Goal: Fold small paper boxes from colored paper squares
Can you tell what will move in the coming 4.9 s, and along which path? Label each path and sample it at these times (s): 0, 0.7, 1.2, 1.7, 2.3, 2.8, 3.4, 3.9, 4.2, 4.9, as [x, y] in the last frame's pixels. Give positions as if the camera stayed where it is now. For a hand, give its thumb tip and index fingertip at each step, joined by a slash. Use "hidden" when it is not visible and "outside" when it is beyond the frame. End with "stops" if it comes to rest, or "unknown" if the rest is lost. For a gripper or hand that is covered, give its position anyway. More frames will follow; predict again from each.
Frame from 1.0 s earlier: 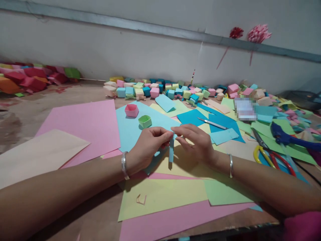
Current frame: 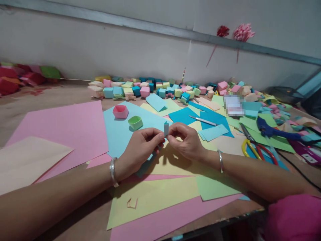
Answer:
light blue paper strip: [167, 129] [163, 127] [167, 133] [166, 129] [165, 135] [165, 146] [166, 146] [164, 148] [165, 154] [165, 142]
left hand: [167, 136]/[164, 144] [168, 136]/[164, 145] [165, 142]/[163, 149] [167, 138]/[165, 139] [167, 140]/[164, 138] [165, 142]/[166, 142] [167, 138]/[160, 136] [166, 139]/[161, 139] [164, 144]/[164, 145] [167, 134]/[165, 133]
right hand: [171, 137]/[171, 138] [167, 136]/[167, 137] [170, 142]/[173, 147] [166, 140]/[168, 141] [167, 140]/[168, 138] [172, 141]/[168, 141] [168, 139]/[167, 134] [168, 138]/[167, 141] [172, 142]/[174, 148] [169, 139]/[164, 142]

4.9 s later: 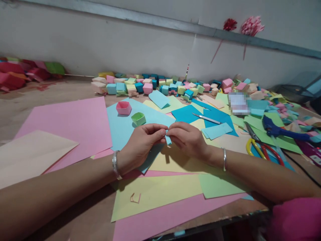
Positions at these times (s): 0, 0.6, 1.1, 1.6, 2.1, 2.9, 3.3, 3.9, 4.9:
light blue paper strip: [168, 139] [171, 130] [171, 130] [168, 135] [171, 137] [169, 141] [167, 138] [169, 133] [169, 133]
left hand: [170, 131]/[168, 130] [173, 133]/[171, 133] [172, 137]/[171, 138] [171, 138]/[167, 136] [172, 137]/[169, 137] [173, 139]/[170, 136] [171, 132]/[168, 132] [172, 133]/[169, 133] [171, 139]/[169, 136]
right hand: [172, 136]/[167, 139] [172, 134]/[174, 133] [170, 136]/[174, 133] [170, 137]/[171, 135] [174, 136]/[172, 136] [173, 140]/[172, 137] [173, 137]/[168, 138] [172, 134]/[172, 135] [172, 135]/[172, 133]

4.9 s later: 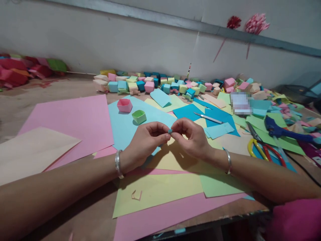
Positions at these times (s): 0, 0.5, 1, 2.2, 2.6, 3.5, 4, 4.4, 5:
light blue paper strip: [170, 132] [168, 134] [170, 134] hidden hidden [170, 147] [167, 134] [159, 126] [151, 127]
left hand: [173, 138]/[170, 135] [171, 138]/[169, 135] [174, 137]/[171, 134] [177, 134]/[170, 141] [179, 140]/[172, 146] [169, 133]/[168, 138] [170, 136]/[172, 131] [159, 127]/[165, 123] [169, 170]/[182, 174]
right hand: [173, 134]/[174, 132] [174, 133]/[171, 136] [176, 134]/[173, 138] [174, 135]/[174, 139] [174, 141]/[175, 144] [175, 149]/[177, 151] [171, 130]/[172, 138] [183, 115]/[177, 117] [200, 120]/[198, 121]

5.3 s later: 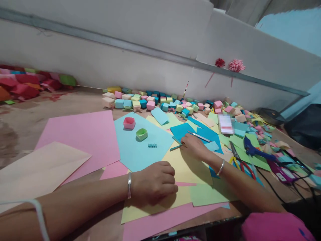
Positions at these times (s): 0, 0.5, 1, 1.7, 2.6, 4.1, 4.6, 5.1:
light blue paper strip: [176, 147] [169, 142] [168, 148] [169, 150] [171, 150] [167, 142] [168, 142] [170, 147]
left hand: [171, 194]/[179, 197] [168, 151]/[164, 139] [166, 146]/[167, 149] [167, 151]/[167, 153] [170, 154]/[173, 159] [165, 149]/[171, 140] [165, 146]/[172, 146] [165, 150]/[167, 149]
right hand: [183, 145]/[185, 148] [176, 146]/[176, 149] [172, 151]/[173, 155] [176, 150]/[176, 154] [176, 149]/[176, 153] [173, 153]/[166, 139] [175, 148]/[167, 141] [172, 148]/[171, 146]

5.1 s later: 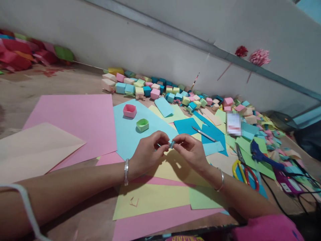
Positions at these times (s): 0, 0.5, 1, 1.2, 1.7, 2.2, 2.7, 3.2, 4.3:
light blue paper strip: [172, 144] [172, 146] [172, 151] [173, 150] [173, 145] [173, 145] [173, 145] [171, 147] [174, 149]
left hand: [167, 146]/[169, 145] [170, 149]/[171, 150] [173, 155]/[172, 157] [172, 152]/[172, 155] [171, 148]/[172, 150] [173, 146]/[173, 149] [170, 148]/[173, 150] [167, 147]/[171, 150] [169, 151]/[171, 151]
right hand: [174, 146]/[174, 143] [173, 148]/[175, 147] [176, 150]/[175, 153] [177, 147]/[176, 151] [174, 147]/[174, 146] [174, 146]/[174, 145] [173, 146]/[174, 145] [176, 149]/[173, 148] [173, 148]/[173, 150]

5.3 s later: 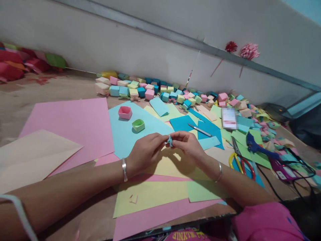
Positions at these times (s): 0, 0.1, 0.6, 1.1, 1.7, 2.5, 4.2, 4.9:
light blue paper strip: [170, 141] [168, 142] [168, 141] [166, 142] [174, 146] [175, 148] [168, 150] [169, 155]
scissors with yellow and red handles: [239, 159] [239, 159] [239, 159] [239, 159] [239, 159] [239, 159] [239, 146] [261, 178]
left hand: [163, 142]/[168, 140] [162, 137]/[166, 139] [167, 142]/[166, 144] [169, 145]/[165, 143] [166, 142]/[166, 140] [164, 144]/[167, 143] [173, 153]/[170, 154] [170, 157]/[172, 157]
right hand: [171, 143]/[169, 138] [171, 142]/[169, 138] [173, 142]/[168, 140] [165, 148]/[166, 144] [177, 148]/[172, 147] [180, 148]/[174, 149] [226, 159]/[227, 159] [266, 201]/[261, 176]

